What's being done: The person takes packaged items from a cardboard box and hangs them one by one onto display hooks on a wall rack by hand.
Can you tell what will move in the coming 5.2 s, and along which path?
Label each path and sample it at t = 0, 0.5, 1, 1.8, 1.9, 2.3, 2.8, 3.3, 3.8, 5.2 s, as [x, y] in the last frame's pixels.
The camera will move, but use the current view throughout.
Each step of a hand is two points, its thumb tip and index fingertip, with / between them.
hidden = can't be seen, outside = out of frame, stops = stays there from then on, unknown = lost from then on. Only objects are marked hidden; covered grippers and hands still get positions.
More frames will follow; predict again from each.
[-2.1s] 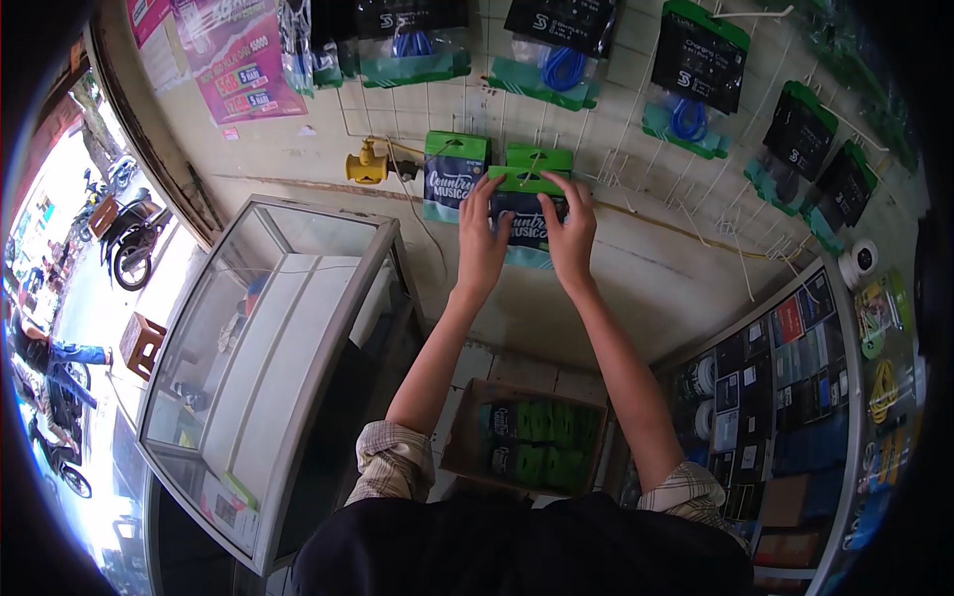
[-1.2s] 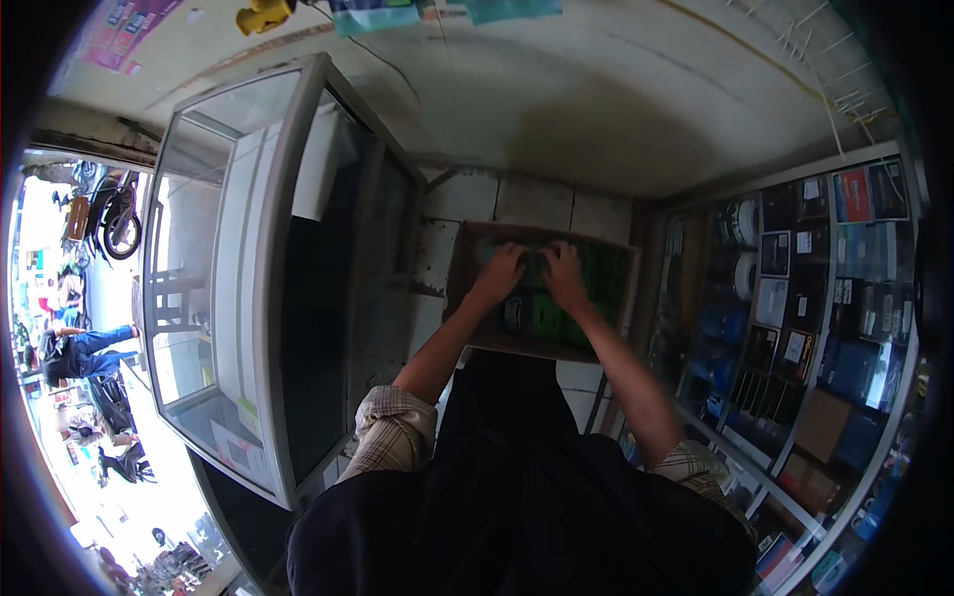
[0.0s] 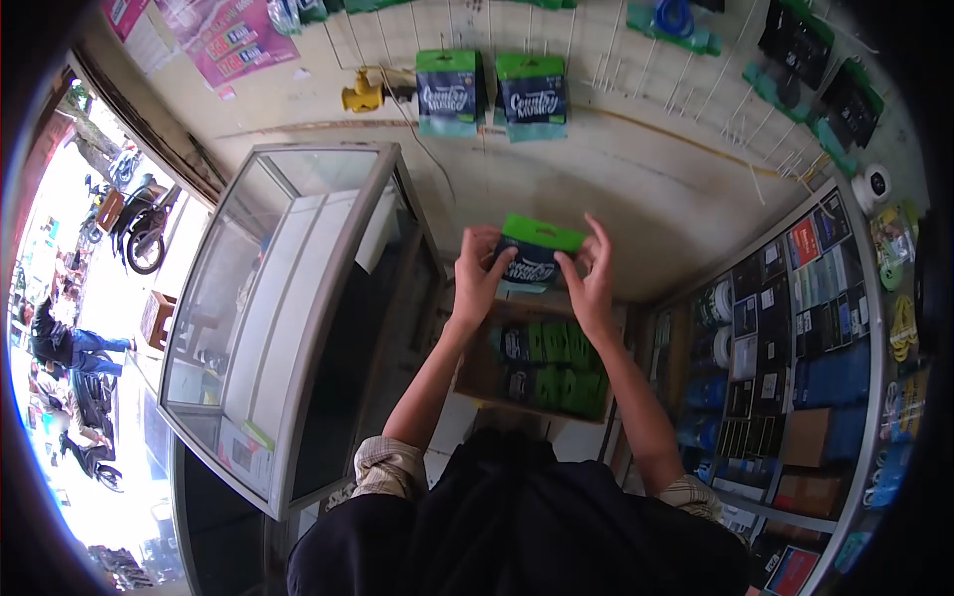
green and navy Country Music packet: [534, 253] [497, 109] [521, 81] hidden hidden hidden [529, 101] [529, 101] hidden hidden
green and navy Country Music packet: hidden [517, 378] [517, 378] [533, 375] [531, 379] [527, 373] [533, 240] [503, 115] [526, 97] [521, 102]
green and navy Country Music packet: hidden hidden hidden hidden hidden hidden [524, 376] [524, 376] [524, 376] [547, 347]
left hand: [515, 252]/[503, 236] [510, 150]/[474, 94] [525, 142]/[506, 91] [526, 373]/[531, 356] [525, 378]/[530, 360] [524, 369]/[526, 361] [512, 240]/[506, 227] [496, 145]/[470, 93] [524, 148]/[507, 99] [546, 341]/[542, 328]
right hand: [557, 255]/[586, 216] [538, 107]/[538, 82] [531, 112]/[542, 70] [547, 380]/[546, 363] [544, 384]/[542, 368] [537, 371]/[539, 358] [552, 250]/[578, 217] [533, 117]/[537, 84] [546, 133]/[549, 85] [563, 333]/[566, 328]

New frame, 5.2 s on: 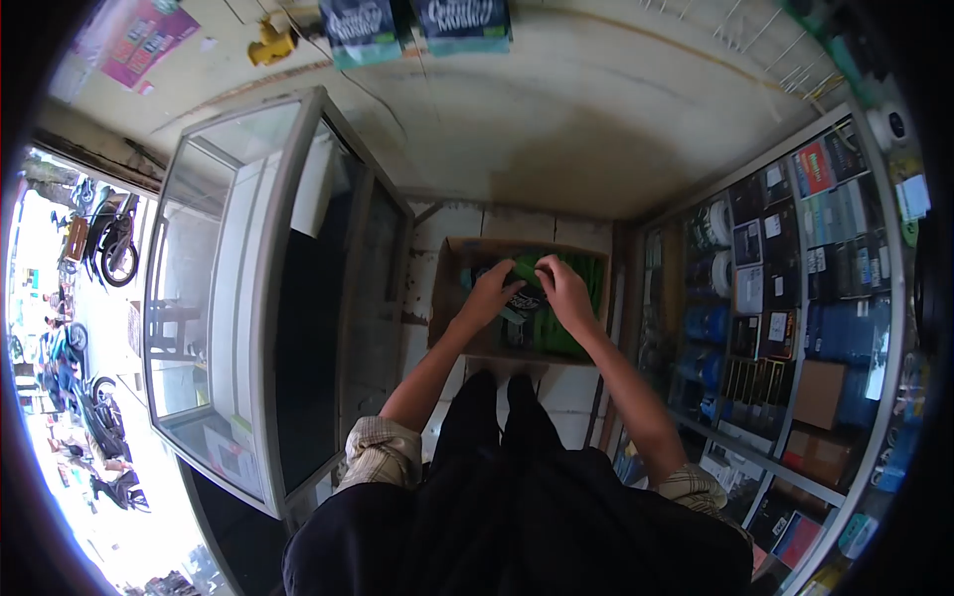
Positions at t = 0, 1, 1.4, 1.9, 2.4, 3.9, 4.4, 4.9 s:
green and navy Country Music packet: [523, 291] [567, 38] [558, 14] [557, 11] [557, 11] [557, 11] hidden hidden
green and navy Country Music packet: hidden [518, 329] [518, 329] [518, 329] [531, 325] [575, 46] [560, 20] [552, 13]
left hand: [522, 284]/[516, 268] [540, 6]/outside [559, 21]/outside [537, 179]/[544, 157] [525, 324]/[530, 302] [564, 94]/[519, 15] [558, 57]/outside [546, 99]/[533, 38]
right hand: [540, 274]/[543, 267] [612, 10]/outside [578, 23]/outside [573, 185]/[574, 155] [543, 321]/[538, 308] [611, 53]/[637, 4] [583, 39]/outside [582, 85]/[600, 39]

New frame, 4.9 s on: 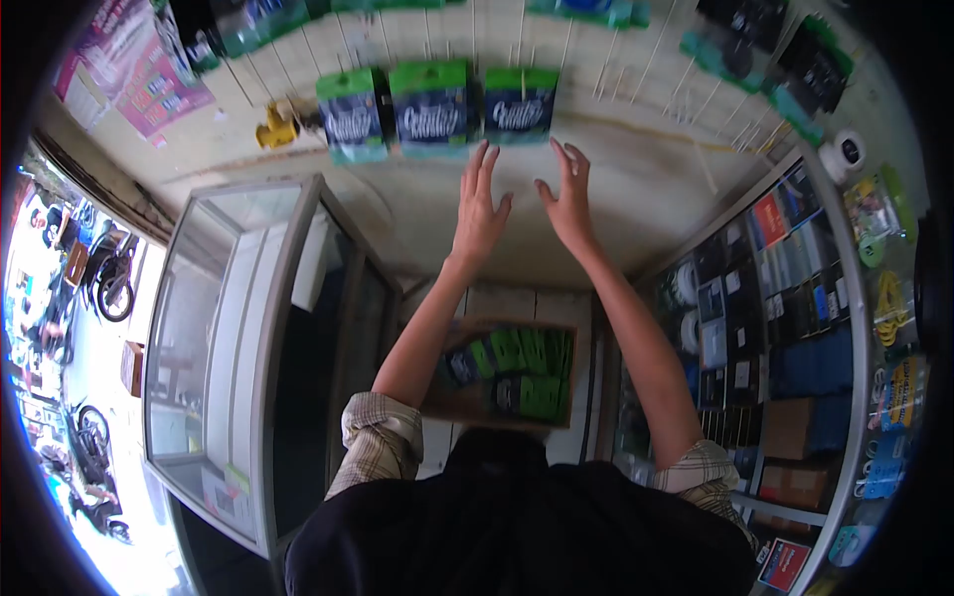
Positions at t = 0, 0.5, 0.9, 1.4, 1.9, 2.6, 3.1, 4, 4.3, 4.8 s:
green and navy Country Music packet: [507, 393] [507, 393] [516, 396] [521, 351] [537, 232] [520, 138] [520, 105] hidden hidden hidden
green and navy Country Music packet: hidden hidden hidden [507, 398] [507, 398] [507, 398] [507, 398] [530, 398] [523, 396] [515, 397]
left hand: [508, 199]/[495, 146] [508, 363]/[513, 347] [509, 393]/[516, 378] [514, 342]/[509, 329] [511, 206]/[496, 181] [490, 135]/[485, 96] [523, 147]/[510, 97] [523, 396]/[529, 374] [512, 399]/[522, 369] [500, 399]/[508, 376]
right hand: [540, 181]/[554, 139] [536, 357]/[532, 345] [530, 390]/[526, 378] [531, 336]/[531, 317] [568, 219]/[599, 173] [557, 130]/[560, 95] [538, 138]/[548, 92] [543, 389]/[542, 375] [531, 398]/[533, 372] [525, 404]/[526, 377]

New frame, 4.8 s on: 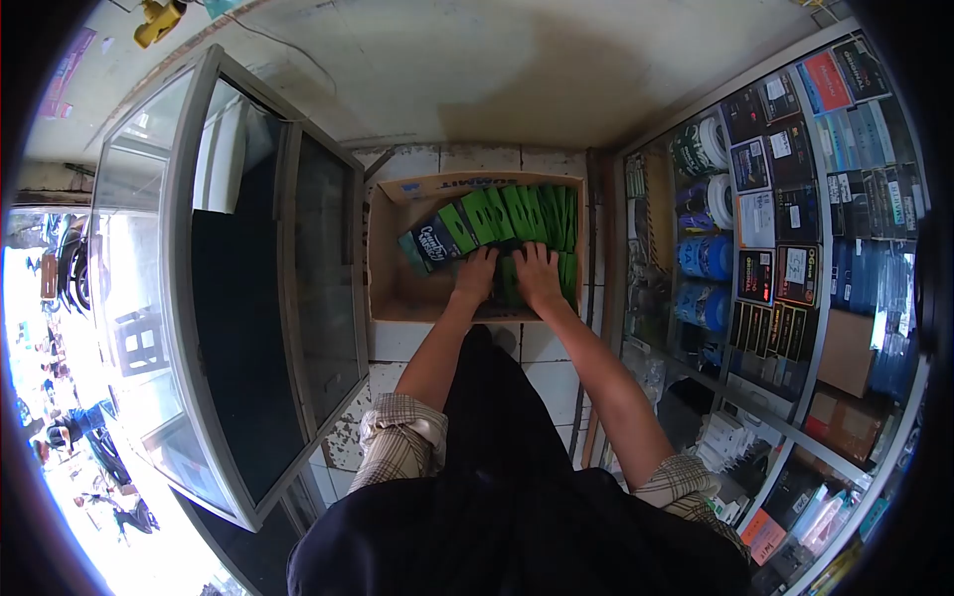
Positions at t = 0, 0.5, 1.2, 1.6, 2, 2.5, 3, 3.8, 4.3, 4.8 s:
green and navy Country Music packet: [505, 279] [504, 279] hidden hidden hidden outside outside outside outside hidden
green and navy Country Music packet: hidden hidden [495, 280] [495, 280] [495, 280] [495, 280] [510, 275] [520, 186] outside outside

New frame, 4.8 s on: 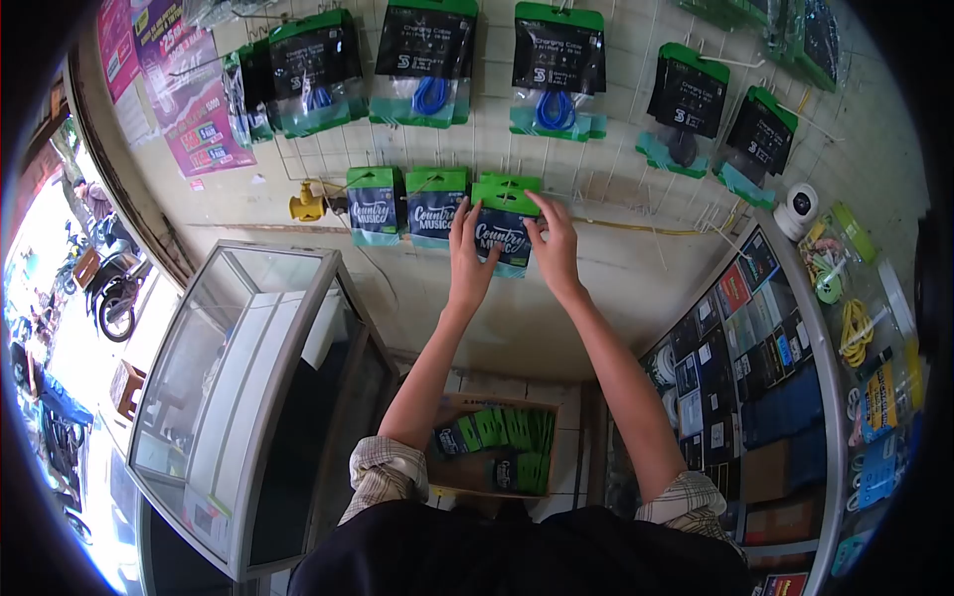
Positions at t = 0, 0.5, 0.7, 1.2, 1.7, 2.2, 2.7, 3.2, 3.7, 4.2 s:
green and navy Country Music packet: [504, 474] [504, 474] [504, 474] [508, 469] [504, 469] [511, 404] [502, 266] [509, 227] [508, 203] [508, 203]
left hand: [497, 248]/[478, 202] [498, 273]/[488, 233] [495, 369]/[497, 352] [502, 467]/[510, 449] [499, 469]/[501, 456] [494, 400]/[490, 392] [482, 267]/[460, 238] [494, 236]/[483, 198] [499, 291]/[493, 251] [513, 439]/[519, 421]
right hand: [527, 221]/[530, 189] [532, 256]/[534, 227] [531, 374]/[528, 361] [520, 465]/[519, 453] [520, 470]/[515, 456] [533, 397]/[541, 372] [527, 269]/[543, 236] [526, 230]/[533, 197] [534, 281]/[540, 242] [538, 436]/[536, 424]

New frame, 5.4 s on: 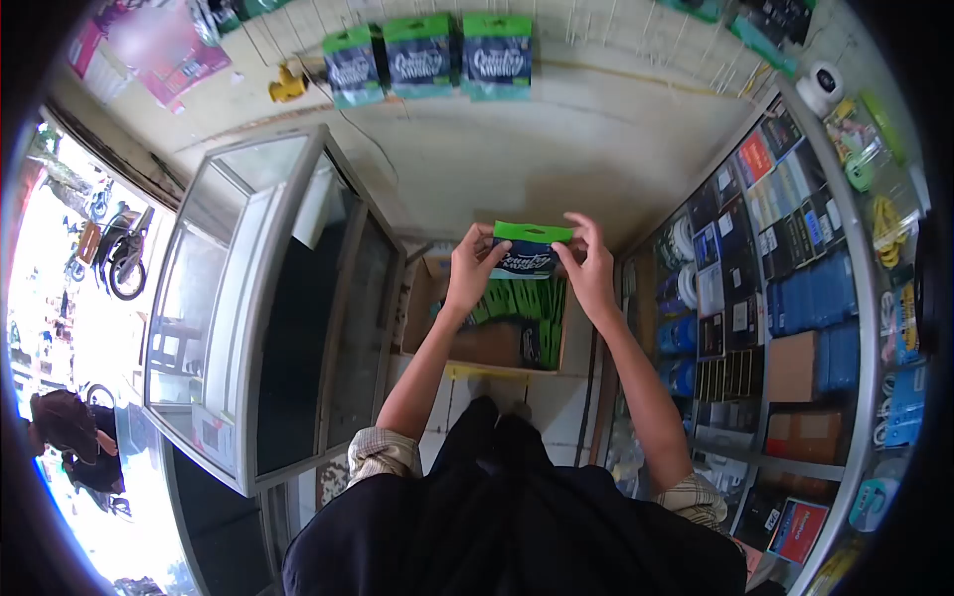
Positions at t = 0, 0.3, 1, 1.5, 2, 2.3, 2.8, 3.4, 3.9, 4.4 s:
green and navy Country Music packet: [528, 250] [507, 151] [495, 62] [496, 49] [497, 61] stops
green and navy Country Music packet: [531, 343] [531, 343] [531, 343] [531, 343] [531, 343] [532, 339] [527, 343] [581, 177] [583, 74] [573, 58]
left hand: [507, 242]/[500, 234] [478, 136]/[459, 122] [477, 62]/[468, 42] [494, 82]/[480, 41] [513, 249]/[514, 220] [523, 329]/[531, 306] [522, 338]/[523, 319] [551, 166]/[541, 150] [558, 74]/[545, 45] [568, 77]/[559, 35]
right hand: [554, 245]/[565, 220] [543, 142]/[563, 108] [522, 50]/[517, 23] [525, 78]/[522, 41] [561, 253]/[559, 239] [541, 325]/[539, 316] [543, 330]/[534, 315] [603, 182]/[631, 143] [610, 72]/[620, 43] [593, 67]/[596, 31]

